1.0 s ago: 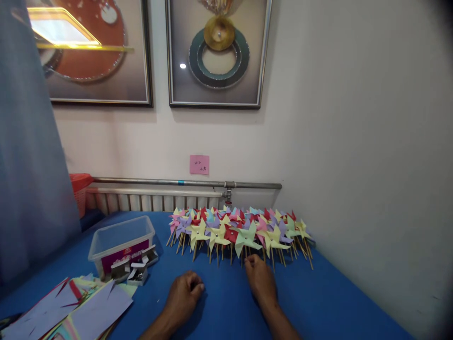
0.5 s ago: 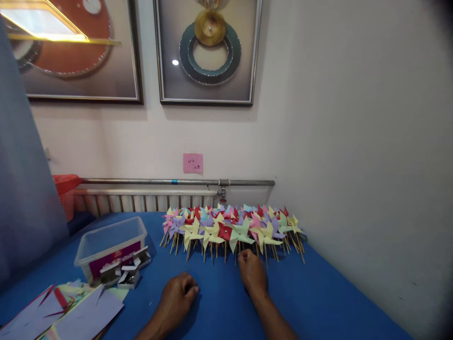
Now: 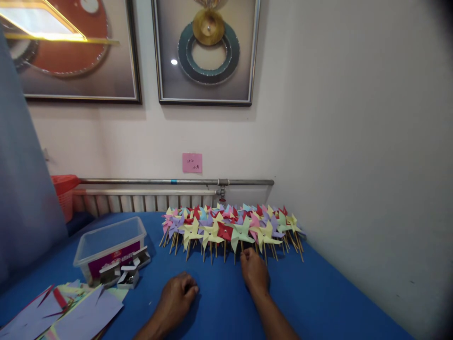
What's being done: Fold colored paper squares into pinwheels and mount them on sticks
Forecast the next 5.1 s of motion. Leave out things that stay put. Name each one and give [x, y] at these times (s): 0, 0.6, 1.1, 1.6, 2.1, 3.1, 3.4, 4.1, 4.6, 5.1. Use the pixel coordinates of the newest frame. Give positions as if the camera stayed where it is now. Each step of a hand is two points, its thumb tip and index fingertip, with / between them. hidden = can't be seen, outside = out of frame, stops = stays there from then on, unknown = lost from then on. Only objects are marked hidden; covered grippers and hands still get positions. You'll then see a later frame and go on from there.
left hand: [194, 285]/[194, 294] [194, 287]/[195, 295] [194, 285]/[194, 294] [188, 283]/[187, 289] [173, 313]/[173, 320] outside/[47, 338] outside/[52, 334] outside/[62, 330] outside/[73, 329] outside/[63, 328]
right hand: [243, 253]/[240, 255] [243, 252]/[240, 254] [244, 249]/[243, 253] [187, 280]/[191, 292] [190, 278]/[197, 291] stops

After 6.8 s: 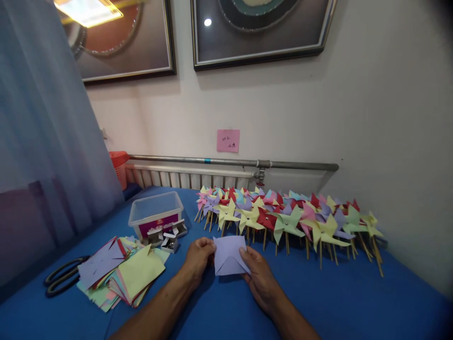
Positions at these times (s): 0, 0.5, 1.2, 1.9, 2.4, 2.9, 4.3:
left hand: [219, 245]/[214, 248] [223, 248]/[216, 249] [220, 251]/[218, 254] [221, 257]/[228, 261] [227, 256]/[222, 258] [226, 258]/[220, 260] [223, 258]/[216, 258]
right hand: [239, 245]/[232, 247] [238, 249]/[231, 247] [232, 251]/[229, 254] [231, 253]/[230, 255] [229, 254]/[228, 256] [229, 255]/[226, 254] [236, 248]/[228, 247]

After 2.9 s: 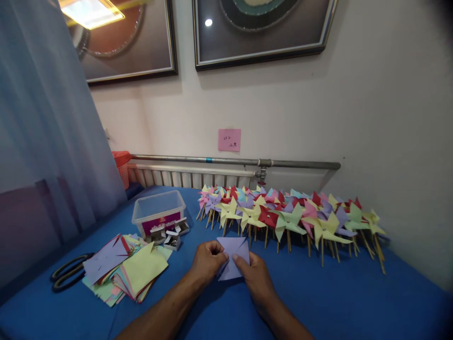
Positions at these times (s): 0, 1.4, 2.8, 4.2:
right hand: [232, 252]/[229, 252] [238, 245]/[231, 244] [232, 250]/[233, 252] [233, 254]/[235, 253]

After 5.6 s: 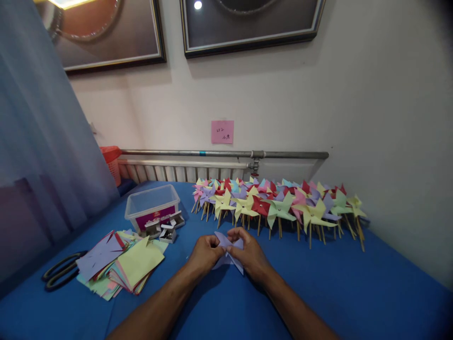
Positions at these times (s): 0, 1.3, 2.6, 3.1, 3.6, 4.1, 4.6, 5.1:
purple paper square (pinwheel head): [229, 251] [218, 239] [223, 246] [223, 246] [224, 247] [221, 244] [215, 238] [220, 235]
left hand: [227, 249]/[221, 250] [217, 236]/[214, 237] [227, 242]/[219, 244] [225, 241]/[217, 246] [229, 246]/[223, 245] [224, 241]/[220, 241] [217, 235]/[211, 236] [221, 237]/[216, 242]
right hand: [229, 248]/[228, 236] [231, 235]/[228, 229] [223, 241]/[226, 225] [224, 241]/[226, 227] [226, 243]/[226, 229] [223, 244]/[224, 223] [223, 254]/[216, 247] [225, 241]/[227, 250]

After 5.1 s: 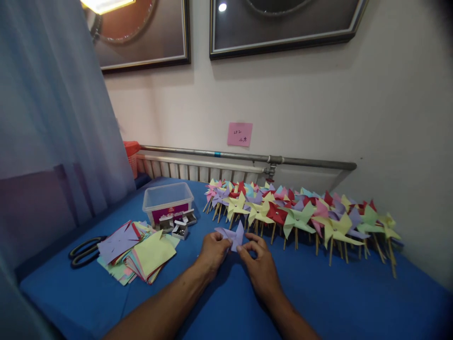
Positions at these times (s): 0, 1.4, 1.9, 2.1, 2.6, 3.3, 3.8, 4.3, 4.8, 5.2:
purple paper square (pinwheel head): [234, 238] [237, 242] [239, 245] stops
left hand: [234, 241]/[228, 245] [237, 244]/[231, 247] [241, 245]/[238, 248] [242, 247]/[239, 249] [243, 247]/[238, 246] [241, 250]/[239, 244] [239, 251]/[238, 242] [232, 242]/[231, 238] [178, 229]/[180, 233] [180, 232]/[184, 235]
right hand: [238, 245]/[240, 254] [236, 250]/[243, 260] [238, 242]/[238, 242] [237, 243]/[235, 243] [238, 242]/[236, 240] [238, 242]/[235, 241] [237, 244]/[235, 243] [238, 245]/[236, 243] stops

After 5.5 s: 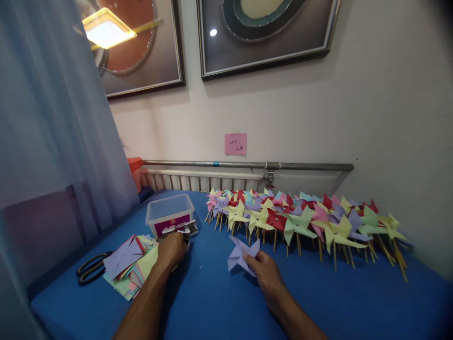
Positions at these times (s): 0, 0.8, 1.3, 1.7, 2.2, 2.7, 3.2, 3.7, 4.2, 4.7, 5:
small metal pin: hidden [213, 264] [216, 264] [217, 258] [219, 250] [234, 255] [237, 255] [237, 256] hidden hidden hidden
left hand: [182, 241]/[184, 246] [209, 255]/[213, 259] [211, 263]/[217, 267] [212, 261]/[214, 266] [218, 249]/[219, 253] [235, 255]/[236, 256] [236, 253]/[237, 258] stops

